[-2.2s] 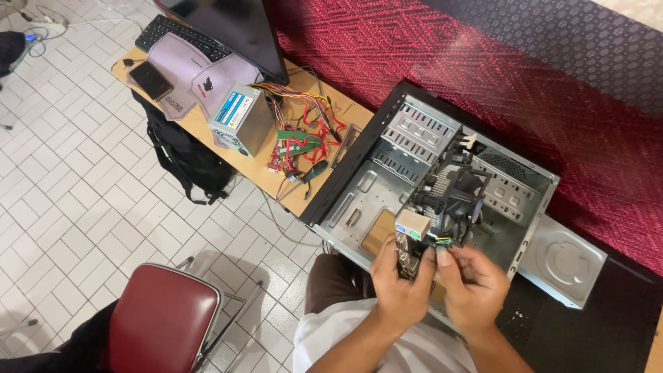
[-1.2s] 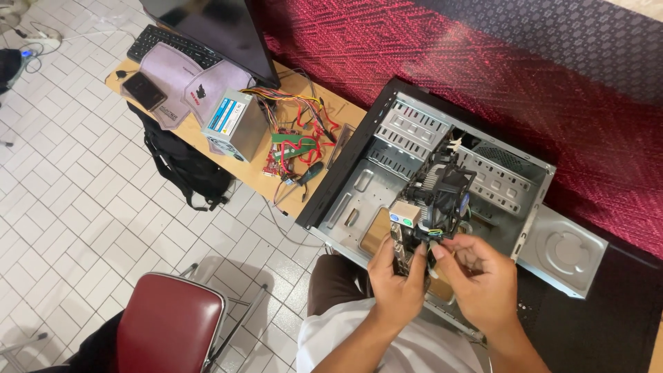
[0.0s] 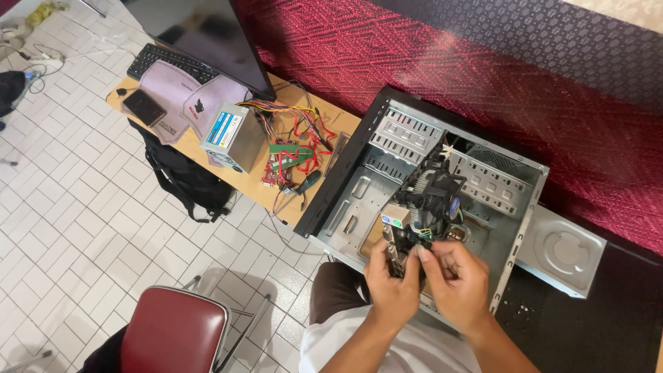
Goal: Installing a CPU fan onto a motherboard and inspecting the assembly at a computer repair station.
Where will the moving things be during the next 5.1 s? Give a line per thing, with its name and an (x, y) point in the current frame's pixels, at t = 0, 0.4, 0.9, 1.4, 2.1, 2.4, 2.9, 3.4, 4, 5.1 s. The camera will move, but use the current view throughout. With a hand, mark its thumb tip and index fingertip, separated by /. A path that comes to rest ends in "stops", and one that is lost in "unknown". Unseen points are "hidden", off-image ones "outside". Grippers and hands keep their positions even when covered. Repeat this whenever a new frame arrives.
black motherboard with CPU fan: (423, 207) (418, 208) (416, 229) (409, 225) (394, 224) (405, 253) (426, 200) (397, 201) stops
left hand: (415, 249)/(403, 245) (412, 246)/(402, 238) (388, 238)/(372, 216) (332, 228)/(372, 207) (335, 249)/(341, 240) (328, 235)/(357, 224) (422, 259)/(412, 237) (420, 256)/(413, 252) (407, 257)/(407, 246) (405, 253)/(400, 236)
right hand: (422, 254)/(426, 256) (419, 252)/(427, 253) (490, 231)/(498, 220) (459, 231)/(471, 239) (482, 240)/(468, 220) (476, 259)/(476, 237) (472, 248)/(456, 231) (456, 257)/(451, 264) (428, 259)/(434, 242) (422, 255)/(429, 239)

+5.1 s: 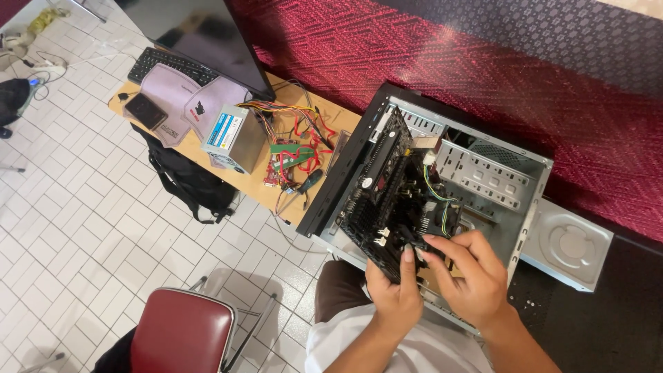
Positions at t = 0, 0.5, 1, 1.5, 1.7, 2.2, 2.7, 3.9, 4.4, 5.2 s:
black motherboard with CPU fan: (398, 201) (397, 201) (409, 201) (414, 204) (417, 204) (409, 205) (416, 207) stops
left hand: (405, 252)/(400, 234) (400, 245)/(401, 235) (405, 244)/(405, 232) (422, 254)/(416, 239) (424, 256)/(419, 244) (418, 252)/(409, 240) (422, 248)/(419, 236) (431, 251)/(426, 238) (427, 247)/(423, 237) (420, 246)/(421, 238)
right hand: (423, 253)/(429, 237) (423, 257)/(433, 237) (423, 253)/(432, 232) (437, 253)/(438, 238) (438, 254)/(437, 242) (430, 249)/(431, 237) (441, 250)/(440, 237) (445, 252)/(443, 236) (442, 251)/(439, 236) (440, 250)/(438, 235)

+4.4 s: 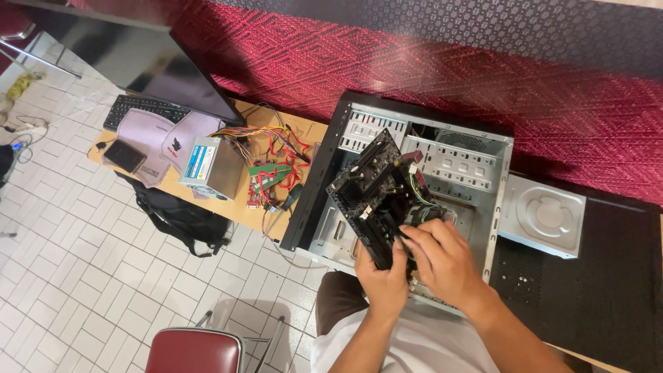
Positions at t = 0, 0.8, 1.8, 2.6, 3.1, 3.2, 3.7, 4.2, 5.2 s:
black motherboard with CPU fan: (385, 204) (384, 204) (384, 209) (430, 212) (434, 283) (439, 285) (426, 249) (415, 232) (410, 237)
left hand: (395, 238)/(390, 230) (391, 239)/(391, 232) (384, 245)/(372, 232) (392, 267)/(387, 258) (354, 251)/(402, 256) (380, 270)/(403, 257) (396, 262)/(391, 243) (394, 259)/(388, 252) (379, 247)/(384, 244)
right hand: (412, 240)/(406, 227) (409, 240)/(405, 226) (436, 245)/(411, 233) (490, 232)/(465, 223) (489, 255)/(451, 232) (484, 254)/(447, 237) (495, 190)/(492, 187) (406, 282)/(409, 273) (419, 274)/(420, 275)

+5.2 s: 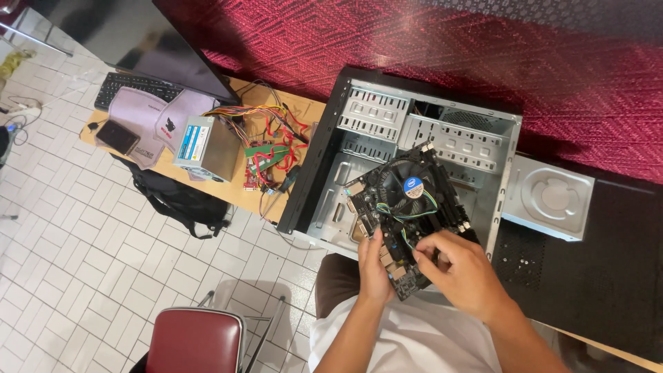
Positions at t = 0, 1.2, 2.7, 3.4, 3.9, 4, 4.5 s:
left hand: (378, 230)/(384, 226) (396, 239)/(395, 231) (407, 241)/(403, 229) (407, 241)/(402, 231) (410, 239)/(405, 231) (408, 239)/(405, 230) (403, 239)/(394, 224)
right hand: (419, 257)/(420, 257) (424, 245)/(425, 242) (425, 241)/(423, 234) (425, 241)/(420, 232) (425, 240)/(423, 232) (423, 241)/(422, 233) (428, 244)/(426, 237)

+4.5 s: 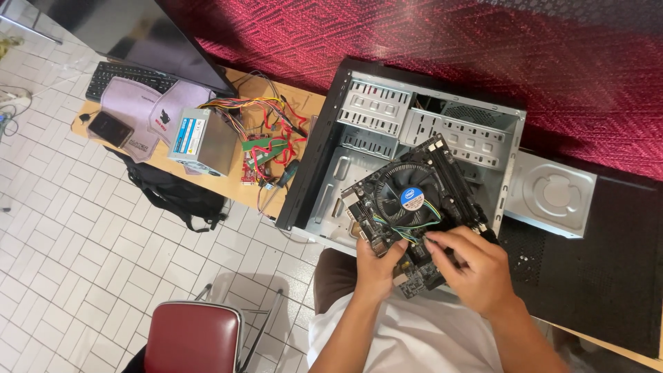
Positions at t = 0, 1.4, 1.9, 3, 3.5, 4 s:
left hand: (404, 239)/(395, 223) (409, 240)/(408, 231) (408, 240)/(406, 229) (398, 241)/(382, 239) (402, 242)/(395, 228) (404, 246)/(396, 233)

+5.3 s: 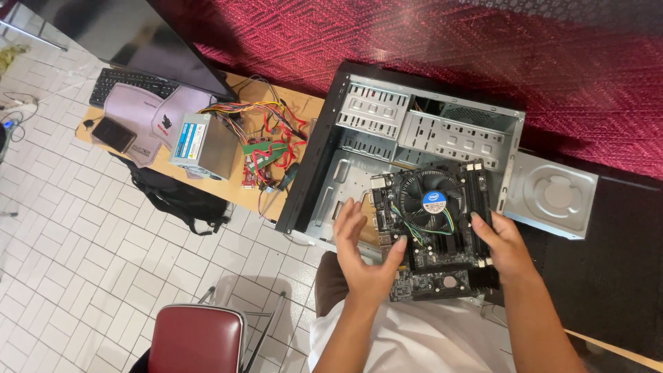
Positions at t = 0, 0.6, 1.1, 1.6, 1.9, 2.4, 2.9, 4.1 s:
left hand: (405, 239)/(367, 216) (417, 239)/(410, 233) (415, 238)/(407, 232) (409, 236)/(408, 230) (407, 232)/(395, 225) (408, 232)/(399, 231) stops
right hand: (474, 213)/(461, 218) (468, 213)/(458, 221) (466, 213)/(458, 223) (468, 212)/(459, 222) (468, 218)/(462, 230) (469, 222)/(464, 233) (470, 221)/(465, 232) (464, 222)/(467, 240)

